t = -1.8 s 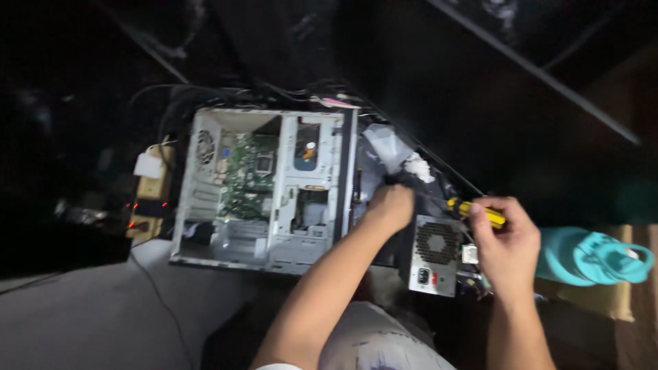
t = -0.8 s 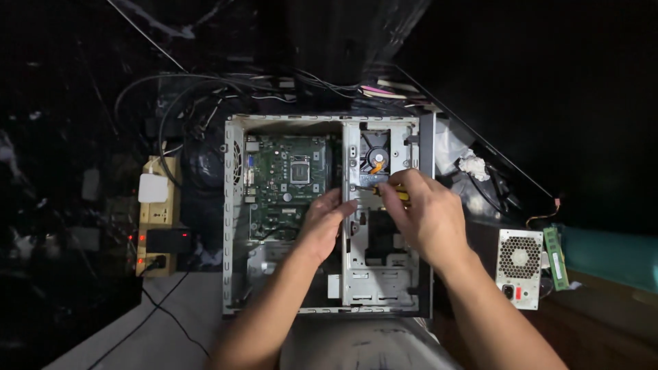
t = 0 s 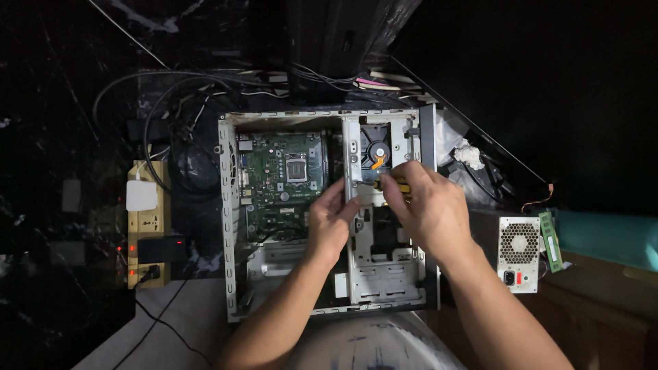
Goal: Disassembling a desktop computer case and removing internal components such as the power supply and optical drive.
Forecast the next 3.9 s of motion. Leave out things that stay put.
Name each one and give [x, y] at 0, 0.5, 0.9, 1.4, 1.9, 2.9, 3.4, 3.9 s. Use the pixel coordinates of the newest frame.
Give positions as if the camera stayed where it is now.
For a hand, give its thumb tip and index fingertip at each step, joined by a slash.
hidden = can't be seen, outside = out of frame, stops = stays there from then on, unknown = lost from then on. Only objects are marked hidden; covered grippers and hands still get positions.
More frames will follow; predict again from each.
black plastic front panel: [430, 206] [430, 206] [430, 206] [430, 206] [430, 206] [430, 206] [437, 195] [435, 189]
left hand: [361, 199]/[355, 176] [362, 200]/[357, 179] [358, 195]/[355, 181] [353, 177]/[355, 161] [355, 185]/[354, 178] [407, 252]/[398, 252] [399, 248]/[391, 248] [400, 247]/[392, 245]
right hand: [385, 181]/[399, 179] [363, 183]/[384, 191] [379, 202]/[364, 192] [347, 169]/[357, 153] [337, 165]/[331, 170] [443, 271]/[437, 263] [416, 279]/[435, 258] [415, 272]/[432, 257]

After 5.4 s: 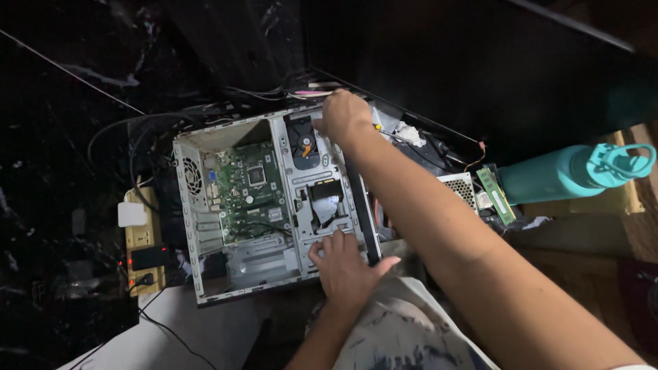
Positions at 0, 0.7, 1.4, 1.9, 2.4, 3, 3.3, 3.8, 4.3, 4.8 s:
yellow and black screwdriver: [378, 127] [375, 151] [371, 181] hidden hidden hidden hidden hidden hidden hidden
black plastic front panel: [358, 185] [359, 183] [360, 176] [360, 176] [360, 176] [363, 171] [363, 169] [365, 170] [363, 168] [357, 175]
left hand: [397, 260]/[354, 243] [388, 256]/[357, 245] [376, 247]/[352, 243] [386, 252]/[356, 240] [399, 265]/[365, 246] [401, 269]/[370, 244] [384, 272]/[372, 248] [382, 271]/[371, 245] [375, 269]/[361, 242] [314, 103]/[305, 80]
right hand: [324, 122]/[335, 112] [340, 105]/[339, 103] [350, 137]/[339, 130] [394, 166]/[395, 164] [381, 201]/[390, 184] [370, 223]/[384, 203] [369, 224]/[384, 203] [368, 225]/[388, 203] [370, 202]/[384, 183] [327, 102]/[340, 73]

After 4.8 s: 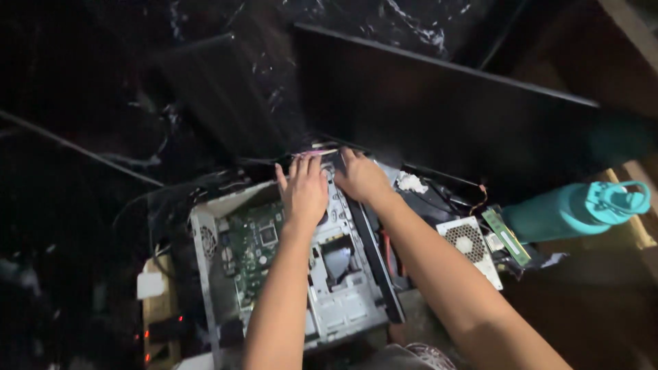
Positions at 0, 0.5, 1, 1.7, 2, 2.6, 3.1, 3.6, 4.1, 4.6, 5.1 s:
yellow and black screwdriver: hidden hidden hidden [454, 278] [480, 289] hidden hidden [515, 341] [521, 346] outside outside
black plastic front panel: [367, 236] [376, 241] [377, 231] [393, 234] [408, 237] [455, 248] [453, 265] [438, 275] [426, 268] [443, 312] outside
open metal computer case: [286, 269] [283, 260] [289, 248] [292, 254] [293, 255] [287, 258] [285, 245] stops
left hand: [325, 174]/[317, 156] [328, 172]/[322, 168] [334, 238]/[320, 225] [365, 264]/[357, 276] [367, 265]/[357, 278] [368, 269]/[358, 282] [370, 283]/[366, 276] [397, 324]/[394, 298] [395, 337]/[383, 303] outside/[424, 358] outside
right hand: [337, 173]/[347, 148] [350, 175]/[357, 155] [369, 242]/[385, 204] [395, 250]/[410, 235] [413, 254]/[431, 243] [483, 277]/[499, 251] [515, 288]/[499, 262] [497, 295]/[483, 269] [492, 303]/[478, 268] [562, 335]/[525, 300] outside

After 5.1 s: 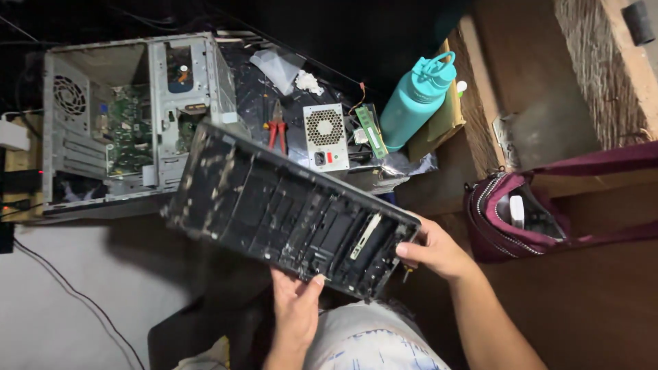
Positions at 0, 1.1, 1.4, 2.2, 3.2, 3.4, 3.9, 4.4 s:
yellow and black screwdriver: [408, 270] hidden hidden hidden [300, 218] [271, 203] [264, 126] [260, 133]
black plastic front panel: [293, 213] [354, 238] [365, 238] hidden hidden hidden hidden hidden
open metal computer case: [136, 123] [136, 123] [136, 123] [136, 123] [136, 123] [136, 123] [150, 138] [144, 147]
left hand: [322, 280]/[288, 242] [356, 264]/[357, 260] [374, 254]/[375, 250] [357, 256]/[357, 252] [288, 226]/[288, 229] [253, 187]/[244, 189] [229, 126]/[208, 98] [232, 139]/[222, 128]
right hand: [404, 246]/[386, 225] [364, 254]/[371, 248] [375, 244]/[381, 239] [385, 230]/[394, 219] [308, 203]/[301, 190] [281, 210]/[279, 190] [244, 134]/[247, 117] [247, 140]/[250, 126]

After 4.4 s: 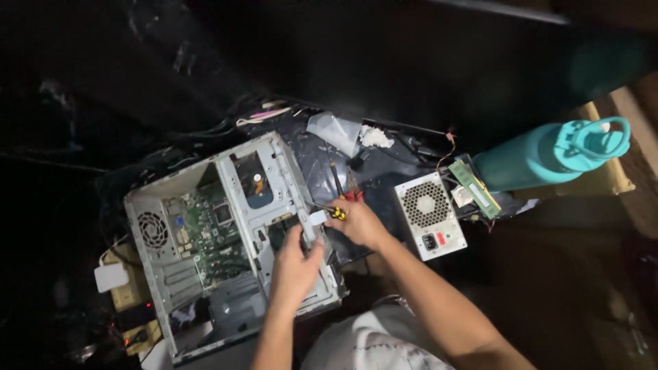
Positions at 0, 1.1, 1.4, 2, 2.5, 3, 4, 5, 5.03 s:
yellow and black screwdriver: [336, 213] [324, 227] [321, 228] [338, 237] [364, 265] [365, 266] [360, 283] [368, 290] [369, 291]
open metal computer case: [231, 247] [207, 261] [200, 263] [217, 253] [234, 237] [229, 241] [234, 249] stops
silver optical drive: hidden [314, 282] [314, 282] [314, 282] [314, 282] [314, 282] [300, 306] [320, 310] [322, 310]
left hand: [320, 238]/[305, 223] [284, 252]/[286, 238] [259, 265]/[258, 249] [294, 239]/[289, 242] [259, 249]/[245, 241] [279, 285]/[251, 285] [285, 333]/[260, 311] [260, 352]/[268, 325] [260, 353]/[268, 326]
right hand: [325, 224]/[324, 207] [311, 236]/[306, 222] [306, 238]/[296, 225] [326, 249]/[319, 236] [349, 273]/[339, 264] [350, 278]/[339, 267] [348, 291]/[331, 263] [366, 300]/[348, 275] [369, 302]/[350, 277]

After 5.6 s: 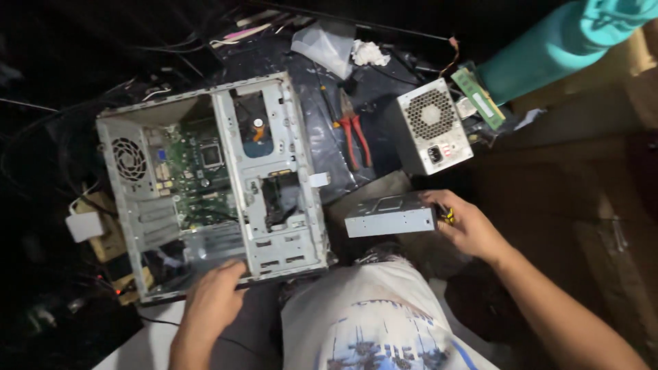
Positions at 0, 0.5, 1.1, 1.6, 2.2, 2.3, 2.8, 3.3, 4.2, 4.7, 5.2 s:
yellow and black screwdriver: [447, 215] [542, 302] [587, 262] [547, 248] [402, 161] [397, 152] hidden hidden [368, 130] stops
silver optical drive: [391, 216] [460, 263] [527, 256] [483, 258] [386, 266] [385, 265] [373, 229] [371, 226] [449, 240] [483, 251] [464, 245]
crumpled white tissue: [369, 53] [369, 53] [369, 53] [369, 53] [369, 53] [369, 53] [369, 53] [369, 43] [456, 146] [515, 216] [498, 249]
left hand: [246, 290]/[249, 265] [389, 303]/[372, 255] [467, 246]/[465, 224] [449, 267]/[429, 232] [385, 284]/[357, 267] [384, 282]/[356, 265] [376, 251]/[351, 231] [372, 248]/[344, 221] [432, 252]/[413, 223] [461, 267]/[442, 233] [440, 259]/[420, 228]
right hand: [437, 229]/[425, 203] [516, 284]/[511, 267] [565, 261]/[539, 251] [527, 245]/[505, 239] [398, 183]/[399, 155] [390, 164]/[399, 135] [361, 135]/[373, 101] [359, 59]/[363, 44] [447, 219]/[448, 207] [509, 227]/[511, 220] [501, 249]/[504, 242]

